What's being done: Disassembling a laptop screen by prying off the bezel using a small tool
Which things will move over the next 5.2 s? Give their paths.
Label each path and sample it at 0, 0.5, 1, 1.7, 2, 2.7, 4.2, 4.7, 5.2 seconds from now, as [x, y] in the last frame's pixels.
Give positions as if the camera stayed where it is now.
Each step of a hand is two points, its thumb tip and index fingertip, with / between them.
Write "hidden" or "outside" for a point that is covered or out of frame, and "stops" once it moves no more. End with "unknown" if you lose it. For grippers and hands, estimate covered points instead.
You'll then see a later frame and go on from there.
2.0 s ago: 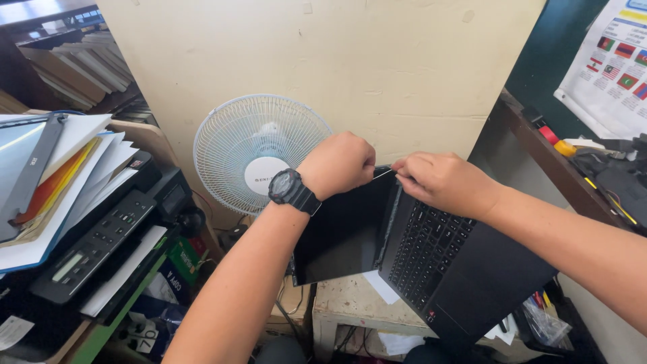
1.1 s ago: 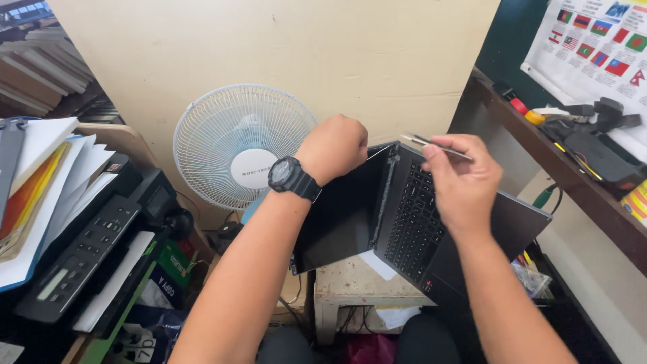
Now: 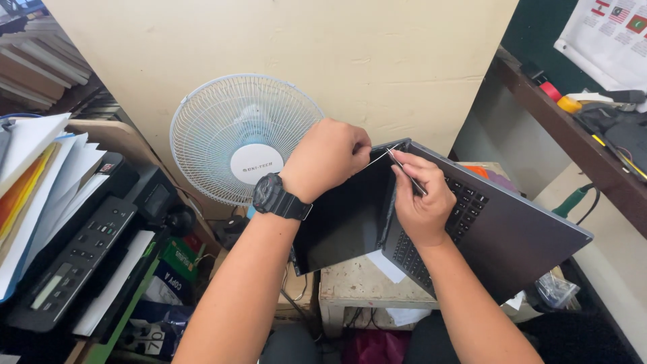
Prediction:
metal tweezers: [407, 173] [402, 172] [403, 172] [407, 173] [417, 175] [415, 172] [374, 155] [371, 158] [383, 150]
thin white wire: [378, 158] [378, 158] [378, 157] [384, 153] [389, 150] [389, 151] hidden hidden hidden
right hand: [393, 163]/[403, 171] [391, 166]/[397, 176] [393, 165]/[400, 177] [395, 164]/[401, 175] [407, 168]/[414, 176] [403, 165]/[411, 167] [392, 144]/[400, 146] [389, 146]/[397, 144] [390, 148]/[395, 144]

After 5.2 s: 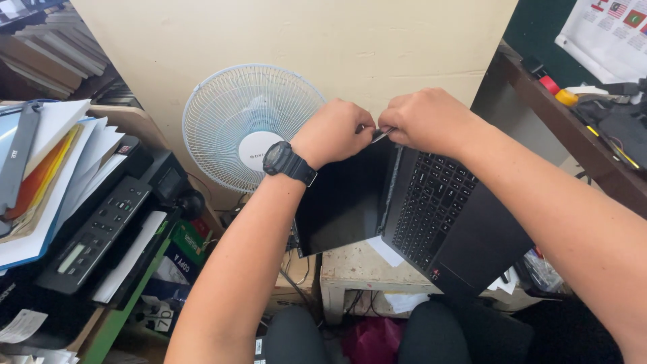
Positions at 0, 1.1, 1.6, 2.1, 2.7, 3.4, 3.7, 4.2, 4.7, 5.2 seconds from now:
metal tweezers: [382, 134] [395, 133] [443, 107] [481, 116] [483, 122] [488, 117] [491, 119] [426, 123] [438, 80] [420, 137]
thin white wire: hidden hidden [394, 131] [394, 132] [383, 140] [395, 131] [396, 131] [396, 131] [394, 130] [391, 132]
left hand: [371, 129]/[370, 134] [376, 130]/[369, 126] [375, 129]/[372, 135] [378, 127]/[372, 130] [377, 126]/[372, 135] [376, 127]/[365, 137] [375, 128]/[364, 136] [385, 130]/[384, 130] stops
right hand: [389, 132]/[394, 129] [391, 129]/[395, 130] [434, 112]/[427, 111] [469, 121]/[460, 118] [465, 133]/[461, 125] [469, 127]/[467, 121] [473, 128]/[470, 122] [420, 123]/[416, 124] [432, 81]/[419, 81] [406, 137]/[408, 129]

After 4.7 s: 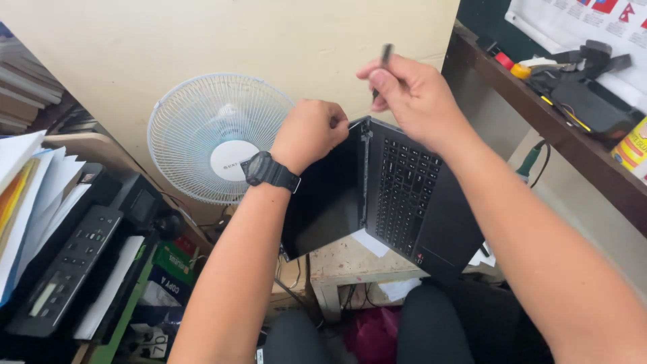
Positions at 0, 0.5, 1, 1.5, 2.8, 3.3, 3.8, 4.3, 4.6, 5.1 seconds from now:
metal tweezers: [382, 71] [377, 128] [371, 128] [371, 128] [369, 129] [361, 138] [367, 129] [432, 135] [434, 138] [438, 143]
left hand: [346, 124]/[344, 124] [345, 123]/[343, 125] [342, 121]/[342, 125] [341, 121]/[342, 128] [339, 120]/[341, 127] [338, 121]/[339, 127] [342, 122]/[336, 127] [344, 120]/[340, 124] [346, 119]/[343, 118] [355, 119]/[358, 113]
right hand: [376, 73]/[365, 74] [364, 130]/[364, 122] [363, 131]/[361, 124] [363, 130]/[361, 124] [361, 130]/[358, 126] [358, 129]/[363, 139] [364, 128]/[366, 132] [423, 131]/[430, 127] [425, 134]/[432, 133] [425, 138]/[433, 133]

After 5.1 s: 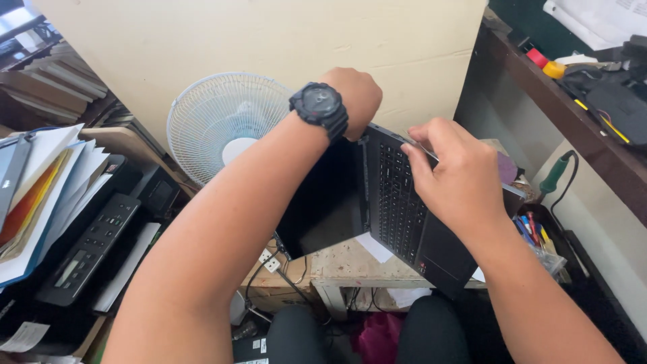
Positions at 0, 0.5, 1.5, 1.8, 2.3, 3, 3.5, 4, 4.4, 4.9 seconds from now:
metal tweezers: [422, 151] [420, 148] [416, 148] [417, 147] [409, 97] [361, 99] [347, 122] [353, 131] stops
thin white wire: hidden hidden [332, 135] [344, 126] [340, 124] [335, 124] [329, 131] [333, 127] [330, 131] [332, 125]
left hand: [352, 120]/[355, 114] [358, 110]/[361, 115] [328, 151]/[335, 132] [324, 134]/[325, 140] [321, 123]/[328, 121] [320, 125]/[322, 128] [323, 137]/[324, 126] [319, 136]/[314, 136] [313, 138]/[306, 140] [314, 132]/[304, 132]
right hand: [409, 144]/[416, 140] [407, 146]/[413, 141] [402, 145]/[408, 141] [400, 145]/[409, 139] [373, 102]/[388, 91] [353, 114]/[346, 117] [349, 120]/[354, 120] [360, 120]/[361, 120] stops

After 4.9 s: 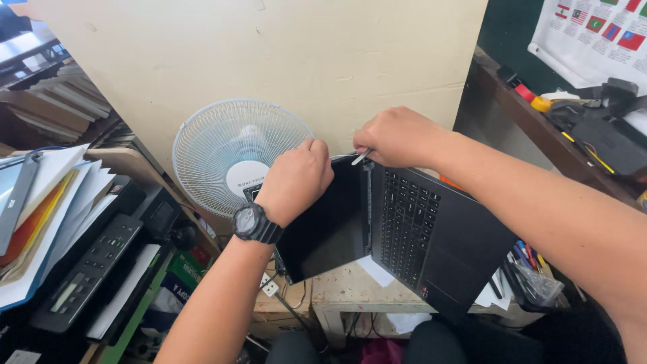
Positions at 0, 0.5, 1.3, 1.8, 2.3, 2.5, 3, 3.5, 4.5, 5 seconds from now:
metal tweezers: [361, 157] [361, 162] [365, 167] [367, 151] [369, 146] [370, 144] [361, 152] [365, 146] [363, 159] [366, 151]
left hand: [326, 162]/[315, 162] [326, 162]/[317, 162] [329, 162]/[320, 160] [328, 169]/[319, 167] [327, 171]/[319, 170] [327, 173]/[318, 173] [327, 167]/[322, 164] [344, 152]/[345, 155] [342, 151]/[346, 154] [349, 153]/[348, 155]

